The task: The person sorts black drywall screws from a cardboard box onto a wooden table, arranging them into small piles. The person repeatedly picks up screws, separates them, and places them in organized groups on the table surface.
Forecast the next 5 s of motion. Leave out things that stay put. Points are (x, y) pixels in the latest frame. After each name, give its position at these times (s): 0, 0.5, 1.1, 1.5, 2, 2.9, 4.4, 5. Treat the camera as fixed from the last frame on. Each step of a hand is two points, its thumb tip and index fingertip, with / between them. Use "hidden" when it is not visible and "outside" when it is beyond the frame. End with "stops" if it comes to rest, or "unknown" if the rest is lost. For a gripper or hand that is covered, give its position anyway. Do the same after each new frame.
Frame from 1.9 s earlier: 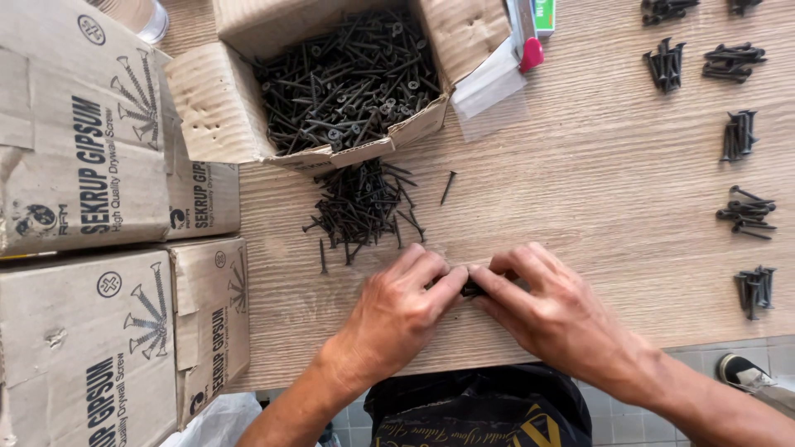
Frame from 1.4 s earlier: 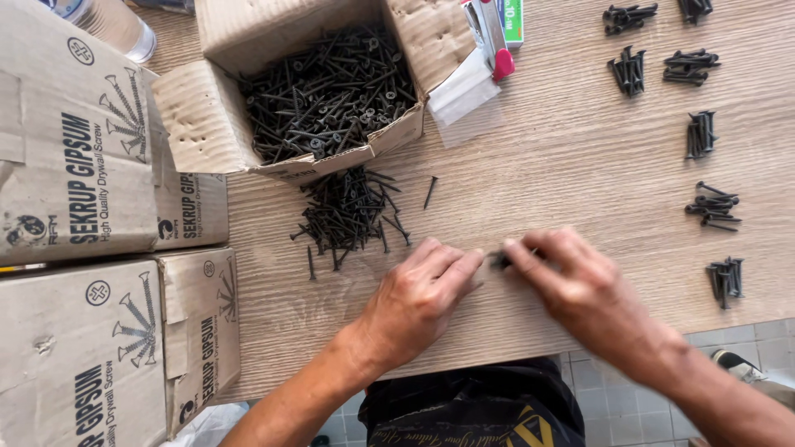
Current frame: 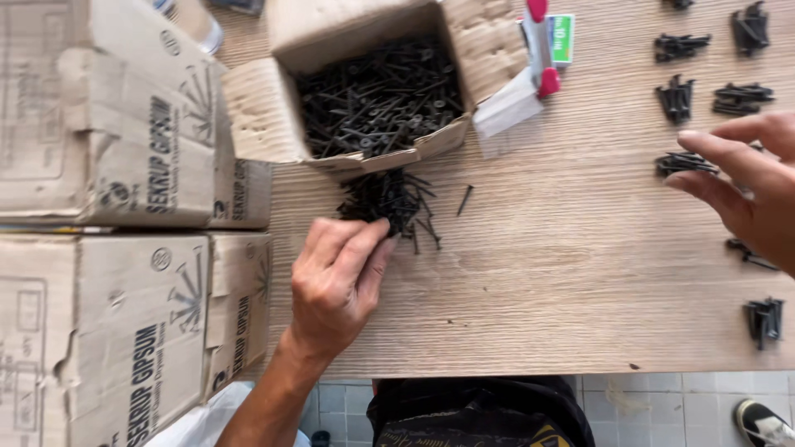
bunch of black screws: hidden hidden (483, 267) (496, 271) (494, 272) (497, 275) (501, 282) (500, 282)
left hand: (391, 240)/(384, 223) (418, 235)/(431, 203) (471, 279)/(470, 254) (485, 268)/(480, 270) (475, 260)/(474, 267) (479, 283)/(485, 274) (473, 271)/(473, 290) (483, 283)/(479, 287)
right hand: (662, 177)/(678, 139) (428, 239)/(431, 204) (502, 273)/(490, 255) (530, 243)/(524, 240) (526, 262)/(528, 260) (512, 283)/(511, 278) (466, 228)/(463, 216) (431, 211)/(440, 213)

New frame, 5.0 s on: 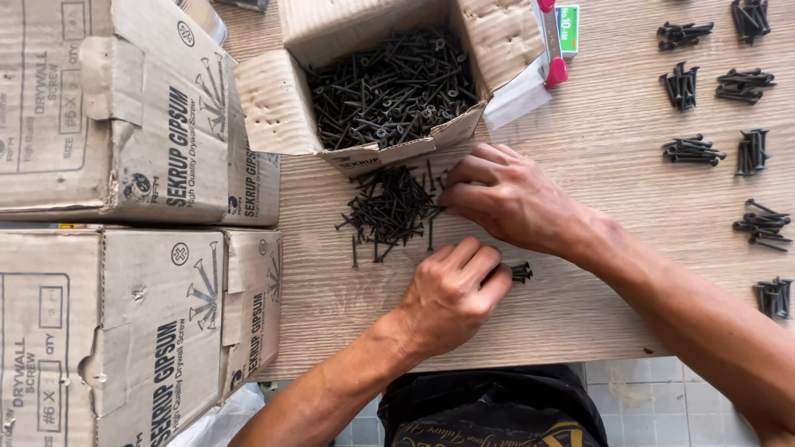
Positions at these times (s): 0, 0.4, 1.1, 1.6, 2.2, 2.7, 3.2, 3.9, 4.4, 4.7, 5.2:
bunch of black screws: (517, 272) (517, 271) (517, 271) (517, 272) (516, 272) (516, 271) (517, 271) (513, 263) (521, 267) (524, 267) (700, 223)
left hand: (501, 273)/(496, 278) (500, 272)/(497, 278) (495, 265)/(497, 272) (493, 265)/(495, 274) (492, 267)/(491, 279) (500, 271)/(495, 277) (492, 263)/(493, 276) (515, 266)/(499, 254) (503, 272)/(508, 249) (505, 270)/(517, 250) (507, 270)/(513, 244)
right hand: (445, 203)/(454, 204) (495, 198)/(500, 194) (539, 224)/(535, 197) (522, 202)/(520, 191) (480, 191)/(490, 190) (492, 175)/(484, 167) (511, 204)/(504, 195) (520, 279)/(501, 253) (519, 282)/(512, 248) (514, 277)/(515, 252) (677, 225)/(696, 209)

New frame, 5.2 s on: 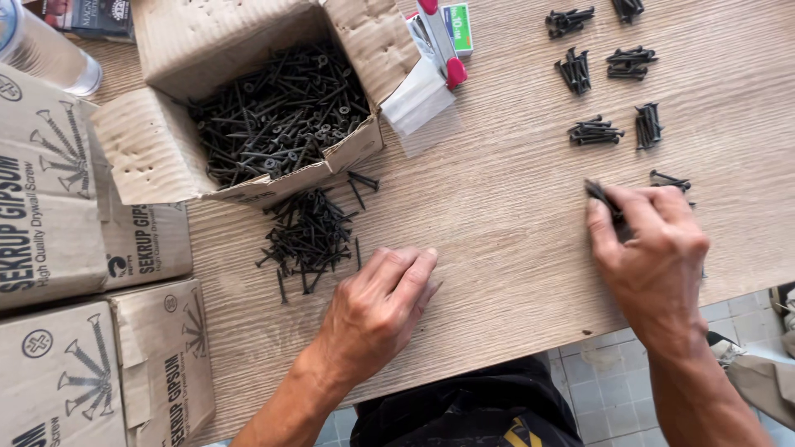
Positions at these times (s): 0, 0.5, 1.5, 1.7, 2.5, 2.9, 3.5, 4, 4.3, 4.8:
left hand: (434, 280)/(433, 253) (435, 281)/(433, 256) (436, 278)/(432, 257) (425, 278)/(421, 258) (311, 254)/(304, 213) (312, 246)/(313, 217) (446, 263)/(440, 236) (425, 250)/(432, 251) (422, 247)/(431, 243) (424, 250)/(438, 251)
right hand: (591, 205)/(606, 187) (591, 196)/(624, 178) (589, 197)/(624, 179) (578, 196)/(617, 172) (325, 239)/(314, 218) (362, 222)/(351, 215) (462, 244)/(453, 235) (483, 254)/(473, 234) (483, 259)/(475, 240) (492, 263)/(482, 238)

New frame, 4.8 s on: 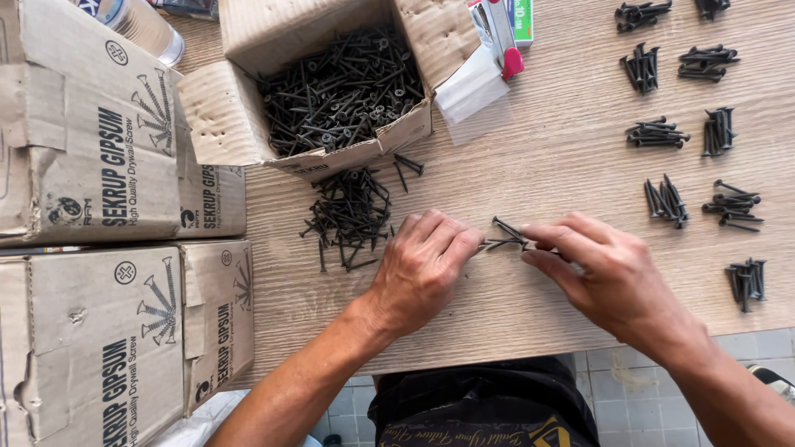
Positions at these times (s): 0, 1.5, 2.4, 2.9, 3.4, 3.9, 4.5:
bunch of black screws: (508, 236) (494, 246) (503, 246) stops
left hand: (462, 237)/(476, 240) (452, 235)/(457, 236) (377, 265)/(381, 254) (403, 256)/(407, 258) (446, 207)/(459, 175) (436, 204)/(449, 151) (467, 207)/(502, 177)
right hand: (530, 258)/(522, 232) (494, 249)/(488, 239) (432, 176)/(441, 172) (444, 212)/(447, 205) (478, 196)/(479, 171) (472, 181)/(467, 162) (483, 171)/(477, 165)

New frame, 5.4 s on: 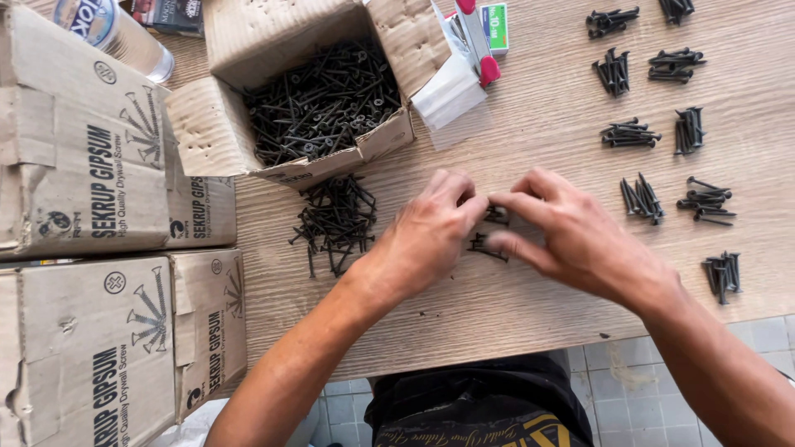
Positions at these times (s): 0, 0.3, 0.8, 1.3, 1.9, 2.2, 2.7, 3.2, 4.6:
bunch of black screws: (489, 245) (488, 237) (512, 263) (655, 278) (657, 276) stops
left hand: (475, 219)/(474, 216) (467, 239)/(488, 214) (503, 264)/(511, 251) (517, 270)/(517, 253) (513, 268)/(514, 250) (513, 267)/(514, 249) (392, 230)/(376, 195) (352, 245)/(331, 194) (426, 232)/(417, 185)
right hand: (492, 241)/(494, 202) (483, 264)/(482, 210) (515, 274)/(520, 247) (635, 278)/(668, 263) (656, 290)/(657, 259) (657, 294)/(661, 253) (517, 288)/(514, 250) (348, 211)/(344, 187) (443, 212)/(440, 212)

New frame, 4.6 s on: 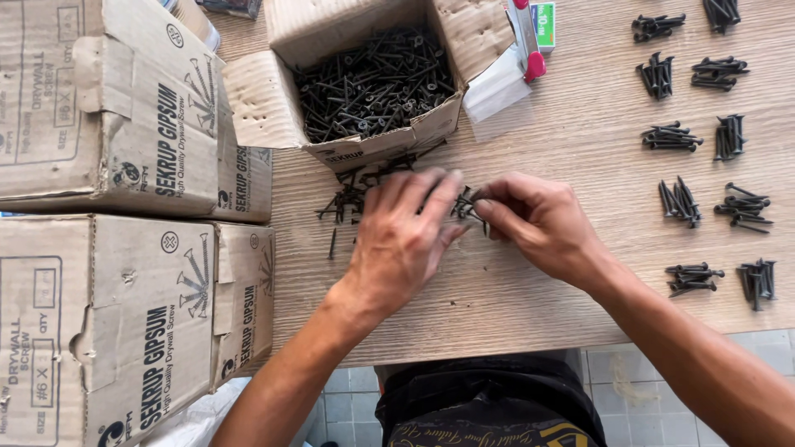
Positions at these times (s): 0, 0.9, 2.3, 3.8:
bunch of black screws: (468, 206) (502, 218) (525, 242) (536, 218)
left hand: (462, 223)/(460, 175) (466, 222)/(484, 218) stops
right hand: (480, 205)/(476, 205) (531, 237)/(521, 205) (530, 248)/(538, 243) (536, 225)/(541, 211)

